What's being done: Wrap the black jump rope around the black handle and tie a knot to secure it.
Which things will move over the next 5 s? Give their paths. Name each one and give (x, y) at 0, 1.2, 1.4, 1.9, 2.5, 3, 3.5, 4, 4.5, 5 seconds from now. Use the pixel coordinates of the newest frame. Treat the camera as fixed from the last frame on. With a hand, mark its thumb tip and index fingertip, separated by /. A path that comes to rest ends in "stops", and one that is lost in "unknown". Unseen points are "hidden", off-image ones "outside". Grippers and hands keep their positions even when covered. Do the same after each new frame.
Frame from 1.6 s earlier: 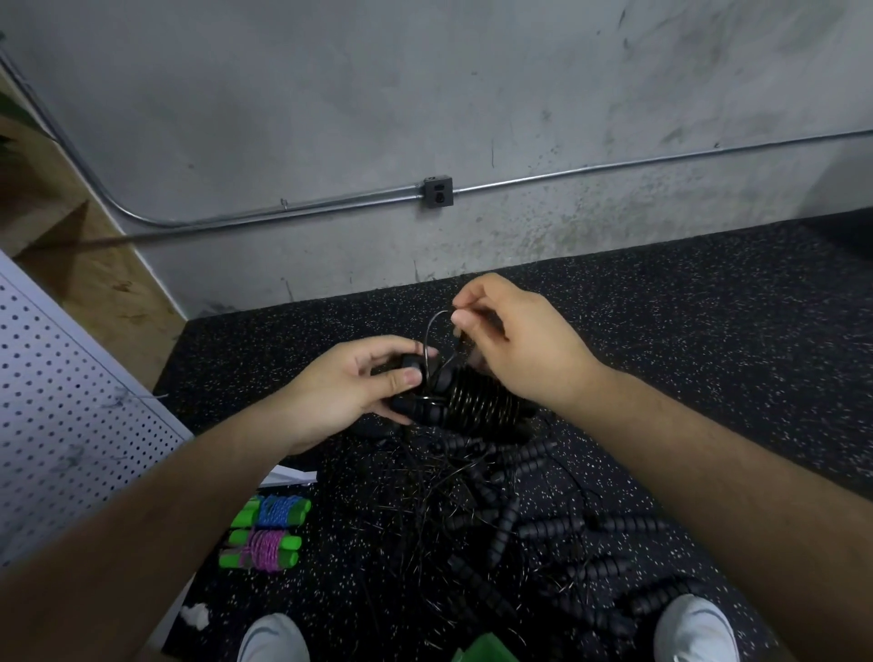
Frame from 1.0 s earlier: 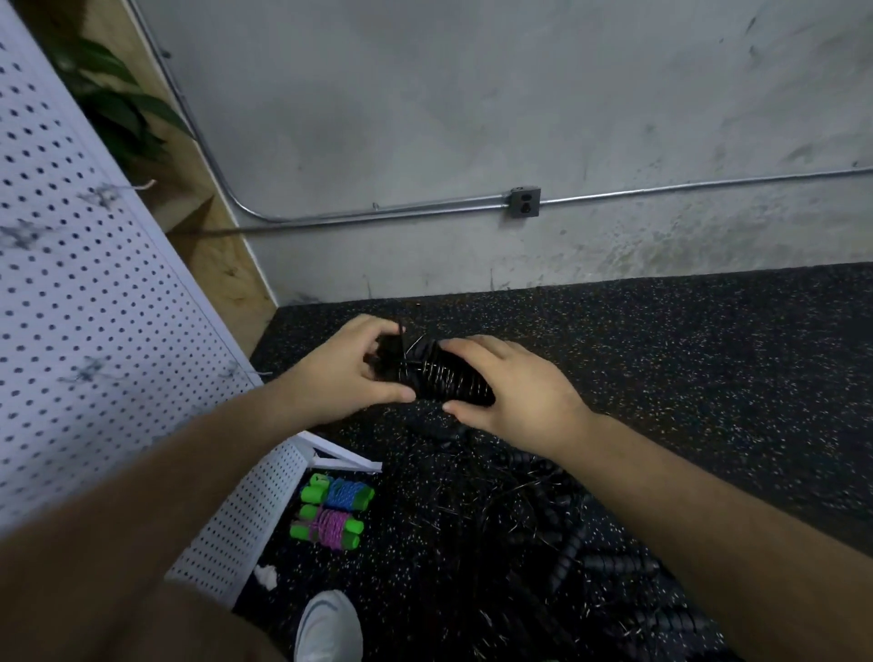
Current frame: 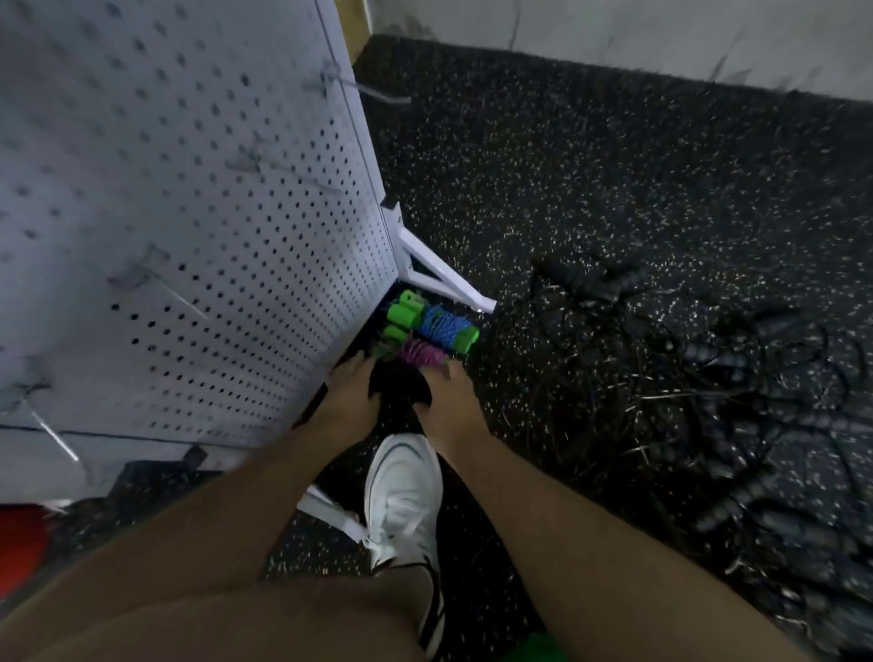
black jump rope with foam handles: hidden (648, 453) (648, 447) (651, 440) (778, 425) outside outside outside outside outside
left hand: (381, 397)/(376, 360) (648, 439)/(652, 421) (651, 435)/(650, 418) (654, 427)/(661, 403) (792, 431)/(783, 429) outside outside outside outside outside
right hand: (419, 405)/(423, 366) (662, 490)/(654, 458) (658, 481)/(648, 451) (661, 472)/(647, 441) (827, 366)/(796, 379) outside outside unknown

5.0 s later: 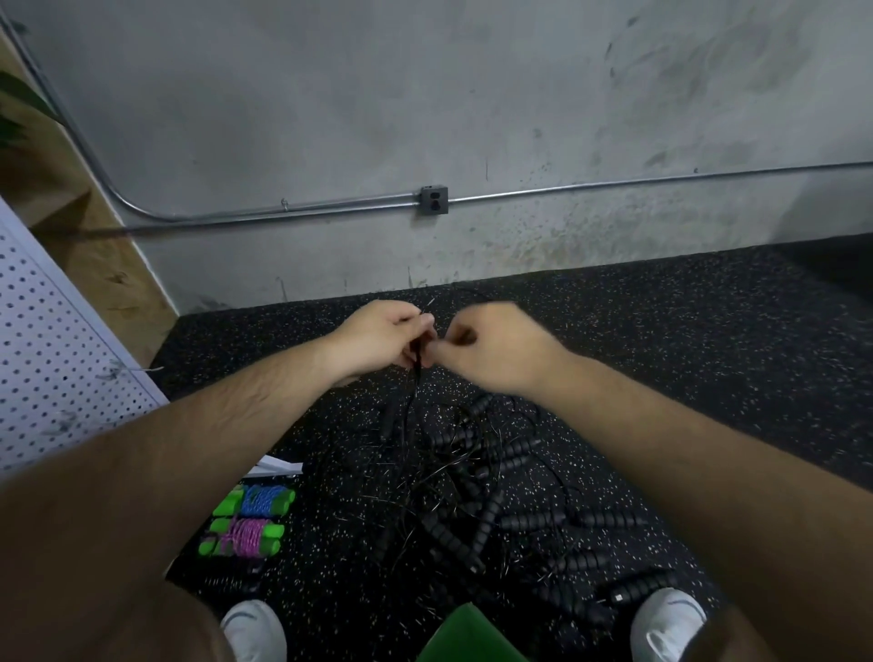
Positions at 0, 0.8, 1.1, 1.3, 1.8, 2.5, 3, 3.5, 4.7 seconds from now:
black jump rope with foam handles: (416, 382) (443, 352) (439, 356) (450, 347) (445, 345) (447, 350) (457, 350) (429, 316) (456, 338)
left hand: (430, 315)/(433, 336) (417, 289)/(418, 284) (407, 274)/(425, 302) (434, 335)/(442, 328) (411, 350)/(416, 340) (421, 285)/(421, 317) (472, 343)/(471, 346) (426, 264)/(421, 244) (441, 246)/(457, 245)
right hand: (425, 355)/(449, 356) (463, 277)/(465, 289) (479, 274)/(474, 287) (478, 268)/(472, 276) (490, 268)/(484, 275) (488, 263)/(481, 275) (490, 216)/(489, 234) (421, 345)/(435, 329) (441, 319)/(440, 330)

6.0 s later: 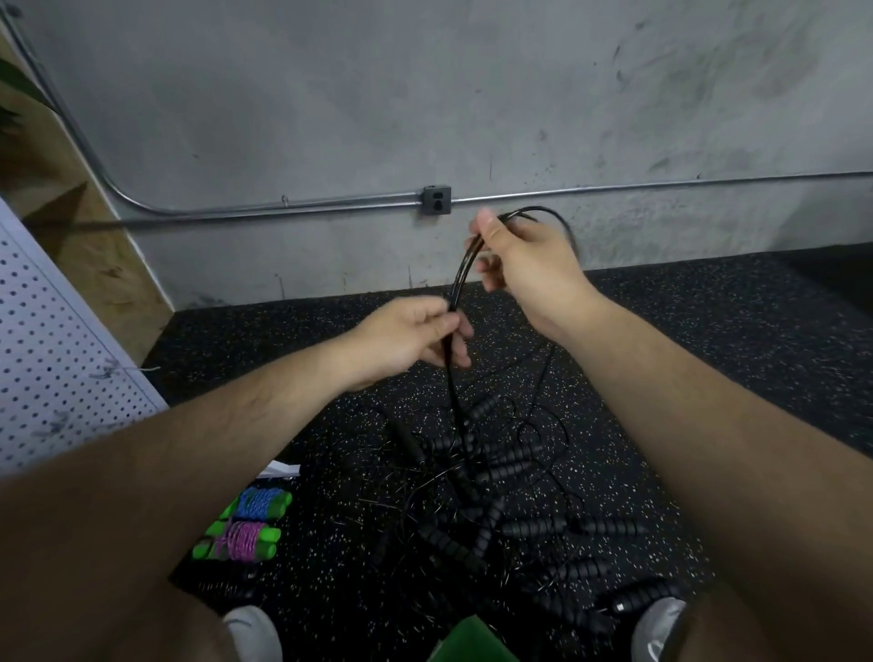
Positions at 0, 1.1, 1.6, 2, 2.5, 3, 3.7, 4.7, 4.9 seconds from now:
black jump rope with foam handles: (452, 369) (439, 377) (444, 373) (453, 393) (454, 384) (460, 394) (455, 389) (462, 341) (452, 345)
left hand: (450, 309)/(466, 323) (444, 241)/(460, 248) (452, 311)/(466, 319) (460, 290)/(473, 300) (460, 317)/(469, 320) (466, 317)/(472, 325) (458, 302)/(465, 308) (395, 302)/(392, 283) (444, 378)/(470, 288)
right hand: (476, 227)/(465, 252) (420, 331)/(437, 347) (457, 257)/(462, 274) (453, 271)/(463, 289) (475, 253)/(476, 269) (472, 249)/(475, 268) (471, 248)/(466, 271) (468, 373)/(475, 326) (464, 370)/(469, 322)

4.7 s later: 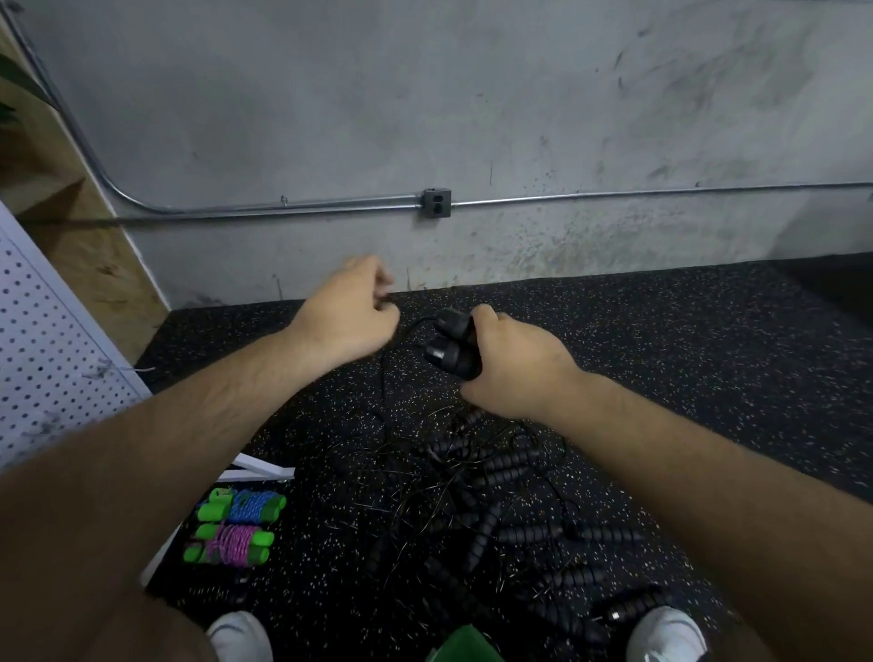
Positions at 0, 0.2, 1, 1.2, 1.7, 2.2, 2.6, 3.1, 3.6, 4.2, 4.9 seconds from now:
black jump rope with foam handles: (461, 347) (451, 350) (440, 339) (439, 334) (429, 308) (407, 277) (378, 297) (411, 335) (429, 321) (461, 380) (398, 320)
left hand: (395, 306)/(391, 287) (443, 383)/(471, 293) (454, 368)/(457, 285) (454, 368)/(448, 277) (429, 332)/(429, 262) (405, 297)/(406, 232) (374, 318)/(390, 255) (410, 359)/(441, 306) (429, 348)/(418, 277) (460, 406)/(461, 337) (400, 343)/(385, 287)
right hand: (467, 379)/(475, 331) (463, 375)/(469, 327) (459, 358)/(466, 315) (458, 347)/(466, 303) (436, 328)/(476, 247) (300, 378)/(304, 380) (378, 353)/(378, 371) (460, 329)/(475, 354) (468, 320)/(470, 320) (495, 327)/(485, 326) (423, 384)/(442, 410)

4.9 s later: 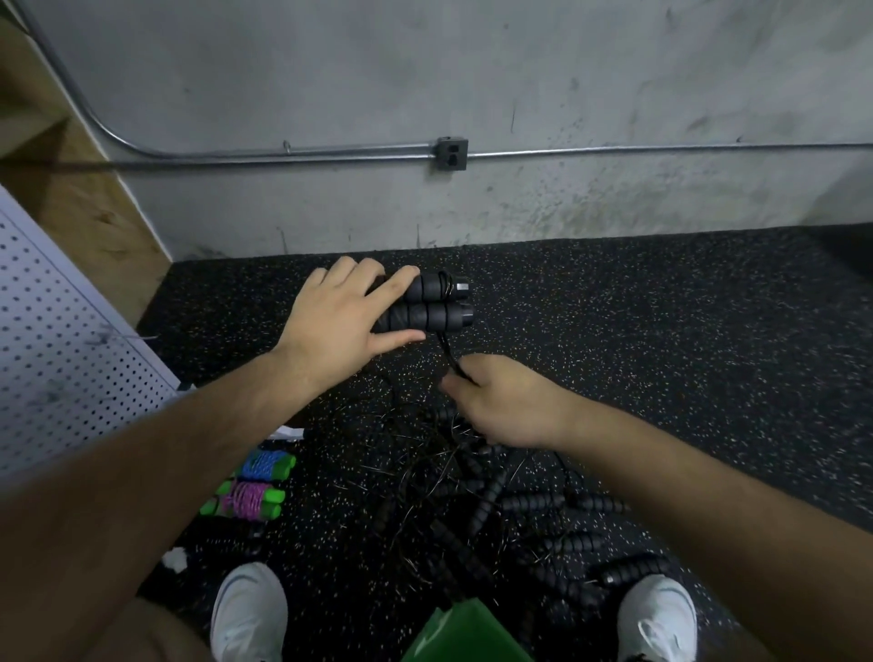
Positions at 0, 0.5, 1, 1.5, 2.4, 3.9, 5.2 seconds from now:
black jump rope with foam handles: (415, 303) (435, 318) (501, 372) (417, 280) (477, 382) (456, 336) (439, 304)
left hand: (416, 328)/(400, 264) (431, 346)/(426, 276) (496, 406)/(503, 322) (417, 308)/(401, 241) (461, 412)/(494, 341) (442, 367)/(454, 303) (426, 336)/(432, 265)
right hand: (441, 375)/(459, 402) (473, 306)/(491, 316) (516, 300)/(524, 314) (450, 359)/(447, 399) (515, 293)/(509, 300) (482, 328)/(486, 331) (468, 371)/(491, 393)

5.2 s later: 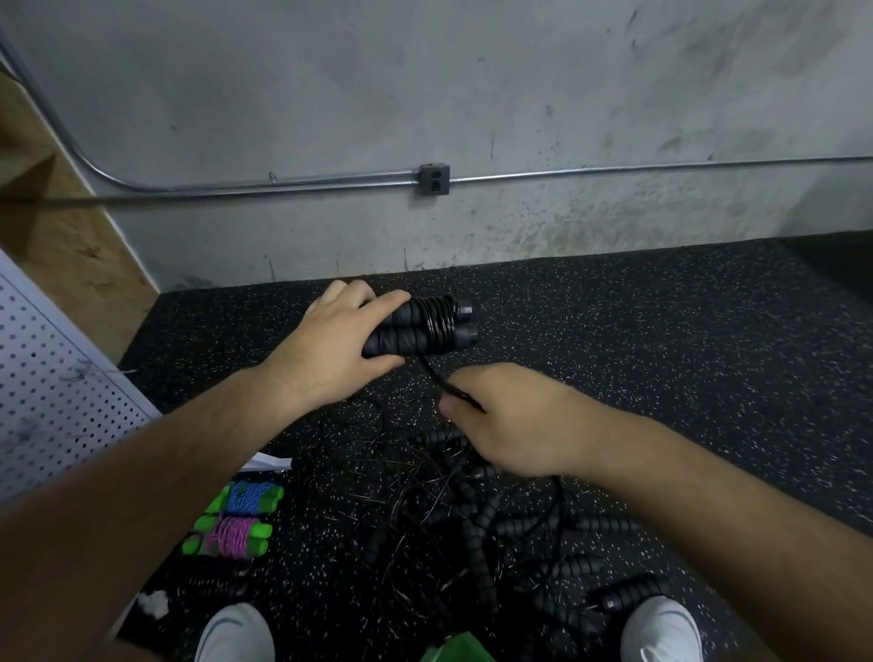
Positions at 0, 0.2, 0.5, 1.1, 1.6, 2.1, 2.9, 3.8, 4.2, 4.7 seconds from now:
black jump rope with foam handles: (415, 328) (429, 353) (477, 408) (459, 327) (424, 346) (520, 428) (450, 342) (519, 309) (461, 271) (429, 259)
left hand: (404, 359)/(408, 289) (419, 383)/(433, 316) (457, 432)/(474, 371) (438, 367)/(434, 292) (406, 373)/(420, 308) (478, 450)/(504, 376) (420, 369)/(421, 300) (502, 366)/(476, 273) (456, 326)/(446, 233) (419, 285)/(444, 248)
right hand: (443, 393)/(468, 416) (464, 357)/(465, 364) (486, 354)/(493, 341) (456, 378)/(454, 416) (462, 375)/(475, 395) (504, 347)/(505, 351) (440, 429)/(479, 467) (502, 355)/(500, 378) (449, 352)/(443, 356) (430, 369)/(431, 292)

